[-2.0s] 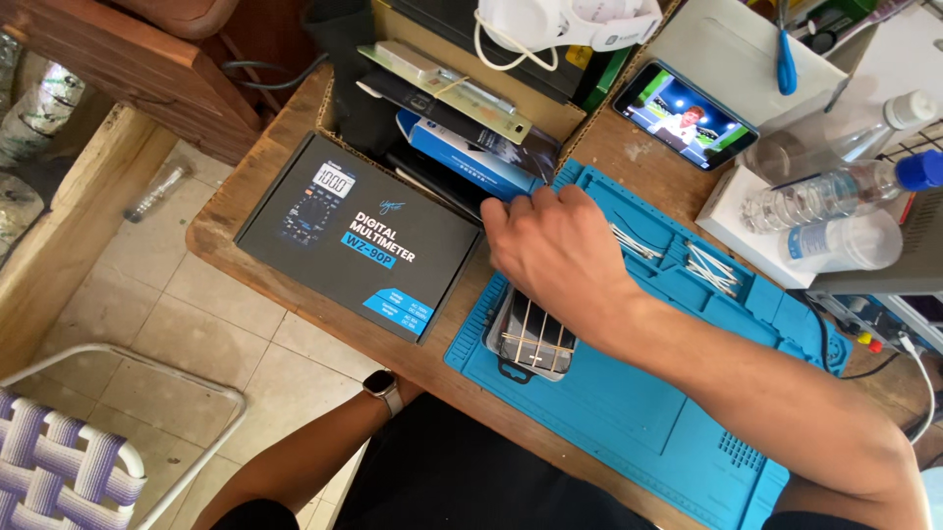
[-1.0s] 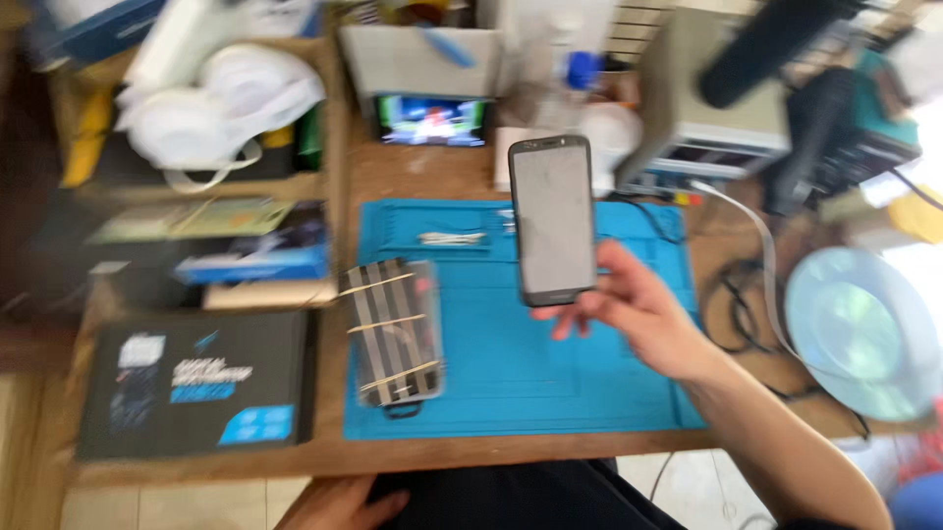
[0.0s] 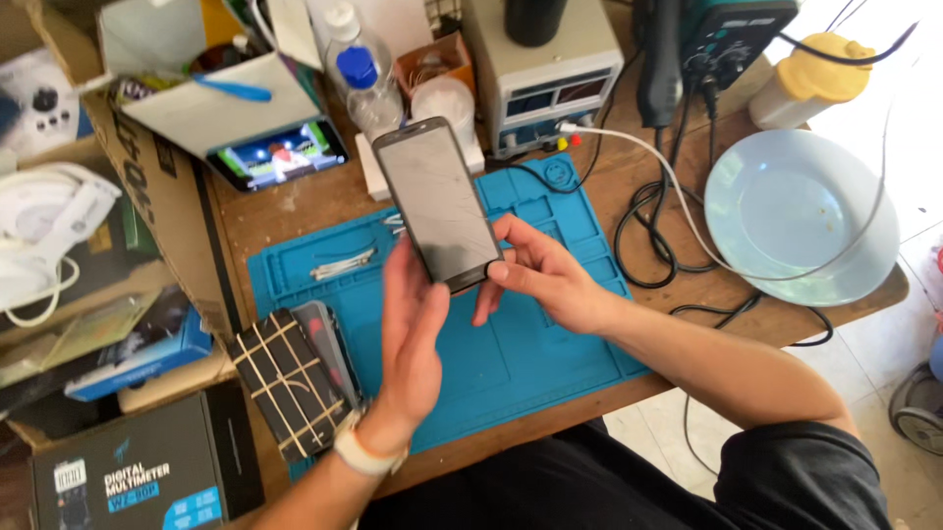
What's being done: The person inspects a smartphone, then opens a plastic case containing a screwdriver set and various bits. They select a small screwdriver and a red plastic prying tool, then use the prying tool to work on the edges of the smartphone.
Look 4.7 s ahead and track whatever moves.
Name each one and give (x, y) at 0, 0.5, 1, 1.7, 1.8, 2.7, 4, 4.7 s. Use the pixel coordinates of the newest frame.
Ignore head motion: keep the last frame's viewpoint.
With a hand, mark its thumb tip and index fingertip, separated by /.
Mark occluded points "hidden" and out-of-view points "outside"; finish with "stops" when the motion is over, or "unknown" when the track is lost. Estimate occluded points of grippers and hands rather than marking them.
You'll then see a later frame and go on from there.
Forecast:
black smartphone: (438, 206) (457, 234) (499, 250) (489, 264) (490, 263) (487, 270) (468, 281) (467, 296)
rubber-banded phone bundle: (289, 384) (289, 384) (289, 384) (289, 384) (286, 342) (332, 373) (122, 476) (105, 489)
clear-lidded plastic screwdriver case: (314, 375) (314, 375) (314, 375) (314, 375) (313, 338) (357, 366) (152, 470) (139, 486)
left hand: (437, 296)/(413, 238) (450, 310)/(457, 267) (440, 400)/(395, 329) (368, 403)/(310, 326) (375, 406)/(306, 327) (380, 430)/(306, 331) (164, 526)/(82, 412) (423, 337)/(393, 269)
right hand: (488, 281)/(476, 264) (476, 273)/(464, 249) (479, 284)/(453, 236) (475, 298)/(448, 252) (476, 299)/(449, 252) (471, 312)/(445, 259) (466, 316)/(430, 268) (458, 377)/(437, 264)

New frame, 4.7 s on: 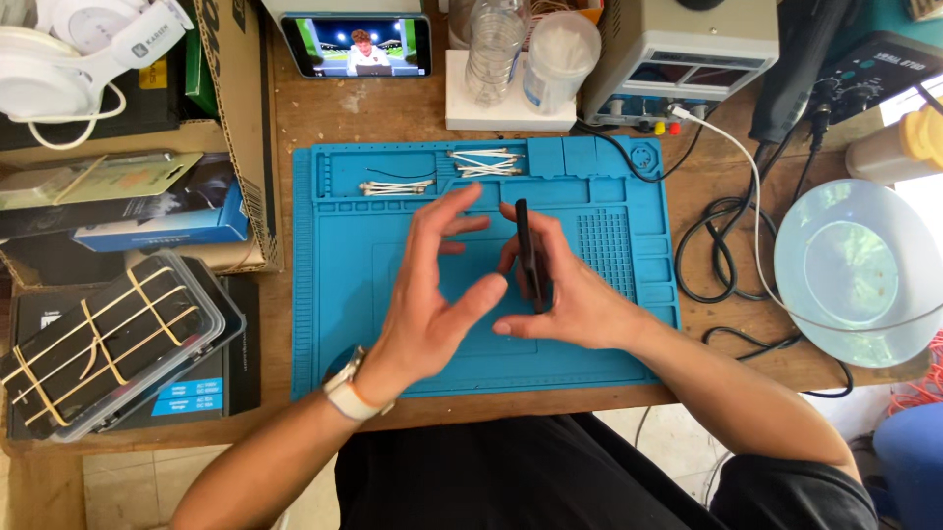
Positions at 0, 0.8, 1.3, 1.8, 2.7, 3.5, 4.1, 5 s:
black smartphone: (529, 256) (492, 226) (490, 228) (487, 232) (494, 231) (442, 267) (470, 264) (436, 250)
left hand: (498, 285)/(481, 204) (440, 236)/(452, 188) (435, 241)/(451, 193) (441, 242)/(455, 193) (429, 245)/(432, 185) (395, 221)/(409, 195) (397, 206)/(459, 185) (437, 220)/(420, 209)
right hand: (496, 335)/(506, 213) (488, 283)/(496, 193) (489, 286)/(506, 192) (484, 290)/(505, 198) (481, 292)/(518, 200) (456, 348)/(464, 231) (475, 295)/(464, 274) (496, 311)/(482, 283)

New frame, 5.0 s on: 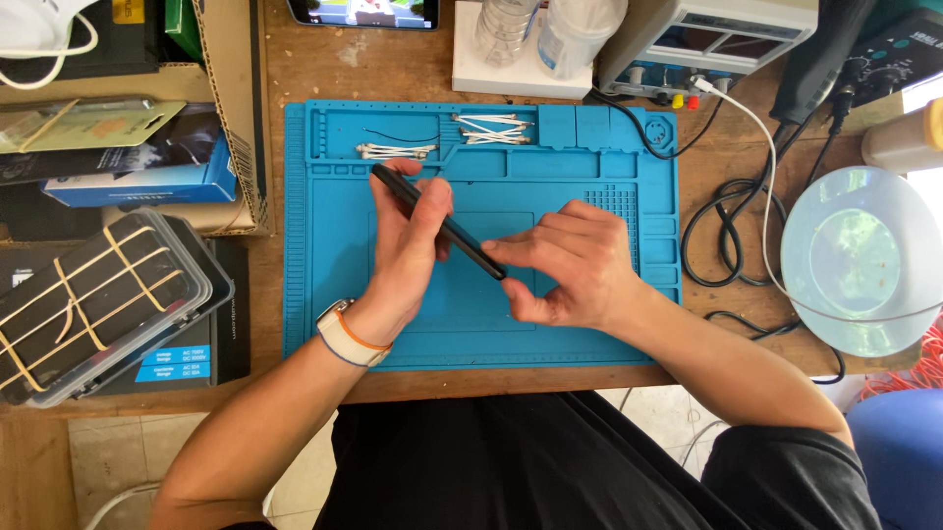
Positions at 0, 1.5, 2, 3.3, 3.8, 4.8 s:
black smartphone: (439, 222) (461, 232) (498, 259) (499, 250) (516, 243) (458, 273)
left hand: (441, 190)/(422, 177) (515, 256)/(438, 141) (543, 332)/(515, 191) (538, 300)/(503, 185) (469, 307)/(453, 220) (147, 356)/outside
right hand: (502, 289)/(487, 259) (496, 288)/(492, 238) (520, 293)/(515, 208) (513, 297)/(507, 235) (515, 249)/(519, 199) (408, 264)/(410, 236)

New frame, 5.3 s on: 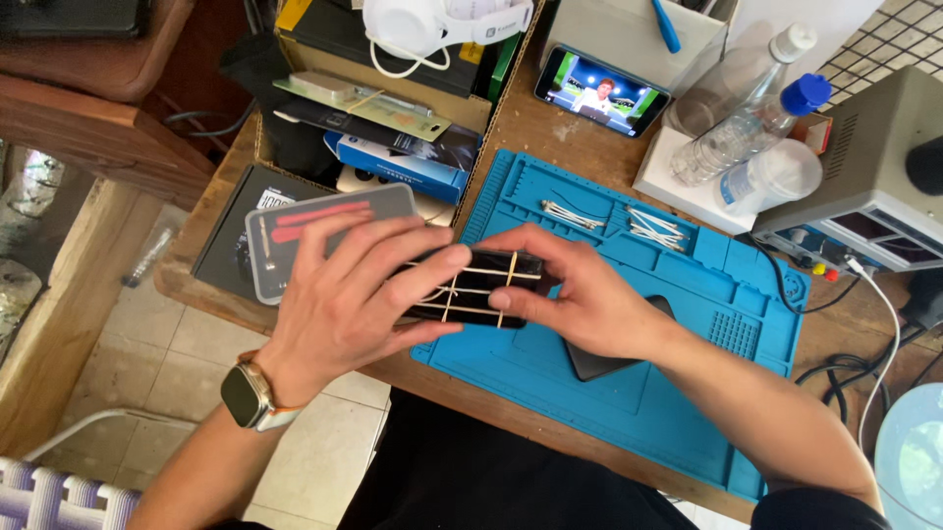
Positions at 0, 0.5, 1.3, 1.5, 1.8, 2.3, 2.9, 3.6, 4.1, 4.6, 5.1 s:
rubber-banded phone bundle: (464, 287) (432, 113) (414, 137) stops
clear-lidded plastic screwdriver case: (333, 241) (340, 246) (365, 280) (440, 315) (532, 305) (536, 307) (536, 308) (543, 322) (546, 297) (560, 308) (569, 261)
left hand: (469, 328)/(456, 257) (350, 292)/(264, 226) (375, 336)/(330, 279) (443, 378)/(409, 317) (550, 350)/(521, 305) (548, 363)/(537, 300) (551, 375)/(516, 286) (541, 371)/(532, 298) (512, 316)/(484, 253) (516, 312)/(490, 241) (499, 273)/(482, 222)
right hand: (497, 304)/(478, 263) (485, 144)/(476, 115) (470, 212)/(471, 169) (530, 289)/(518, 238) (571, 376)/(587, 243) (582, 323)/(556, 241) (576, 306)/(568, 288) (554, 366)/(557, 270) (595, 313)/(595, 228) (614, 286)/(596, 263) (616, 329)/(636, 262)

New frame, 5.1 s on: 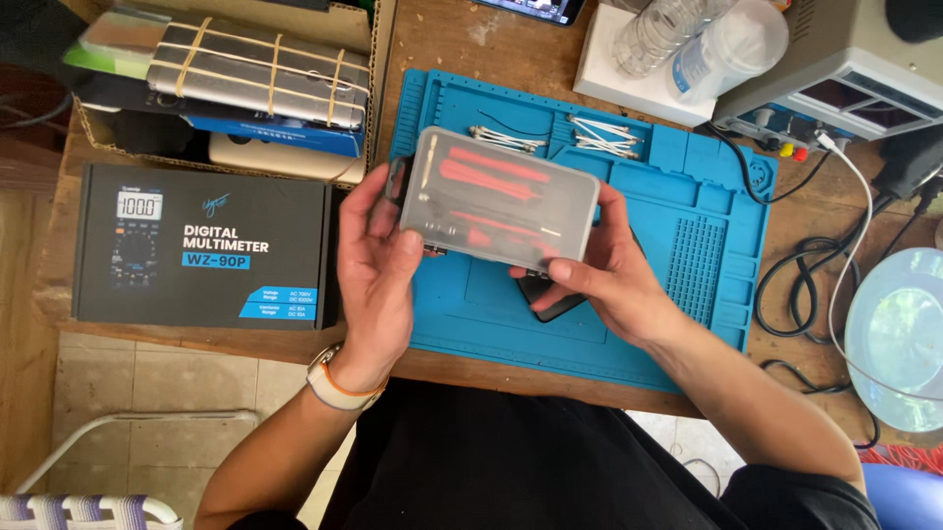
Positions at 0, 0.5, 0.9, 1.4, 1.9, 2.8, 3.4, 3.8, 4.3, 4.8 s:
clear-lidded plastic screwdriver case: (498, 202) (526, 267) (482, 252) (466, 250) (472, 226) (555, 257) (473, 234) (481, 250) (489, 240) (494, 250)
left hand: (408, 239)/(380, 177) (441, 252)/(492, 237) (427, 231)/(483, 219) (411, 221)/(471, 214) (409, 230)/(456, 196) (416, 268)/(491, 235) (441, 246)/(446, 202) (445, 249)/(451, 209) (423, 236)/(464, 207) (384, 237)/(490, 215)
right hand: (554, 277)/(573, 189) (619, 203)/(582, 156) (526, 241)/(531, 193) (505, 286)/(528, 269) (531, 235)/(536, 218) (594, 177)/(590, 126) (522, 254)/(530, 235) (521, 275)/(539, 264) (535, 284)/(539, 252) (526, 348)/(514, 298)

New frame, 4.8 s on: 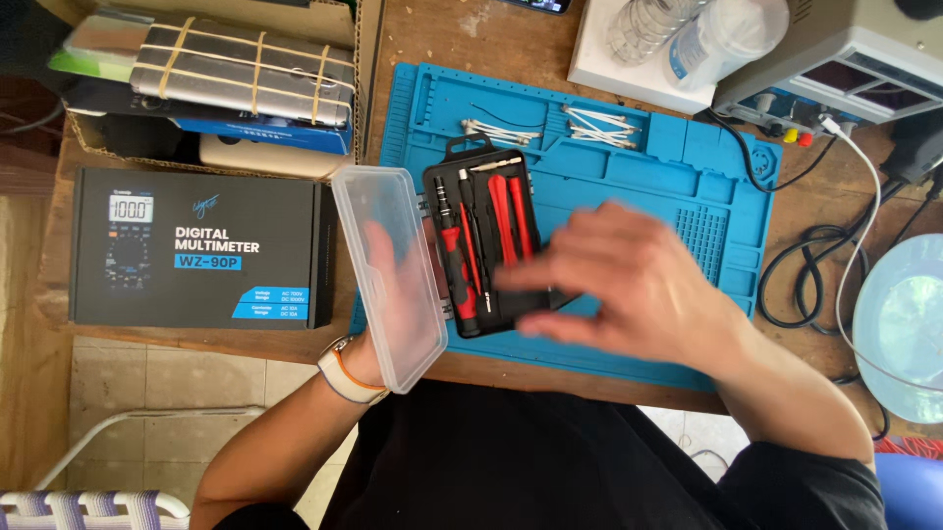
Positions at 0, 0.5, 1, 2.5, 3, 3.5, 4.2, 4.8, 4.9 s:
clear-lidded plastic screwdriver case: (483, 244) (498, 260) (504, 267) (501, 271) (514, 270) (501, 298) (454, 246) (448, 237) (449, 234)
black tweezers: (488, 233) (503, 250) (509, 255) (506, 264) (522, 281) (575, 240) (651, 182) (545, 172) (545, 172)
left hand: (369, 234)/(480, 209) (431, 250)/(481, 228) (411, 247)/(491, 226) (410, 241)/(493, 234) (434, 251)/(506, 240) (440, 244)/(545, 263) (390, 229)/(451, 210) (382, 215)/(432, 202) (384, 215)/(435, 202)
right hand: (513, 345)/(500, 295) (500, 324)/(519, 197) (507, 335)/(508, 197) (497, 328)/(508, 241) (529, 244)/(535, 240) (579, 182)/(576, 183) (682, 132)/(700, 108) (572, 197)/(579, 176) (541, 213)/(560, 190)

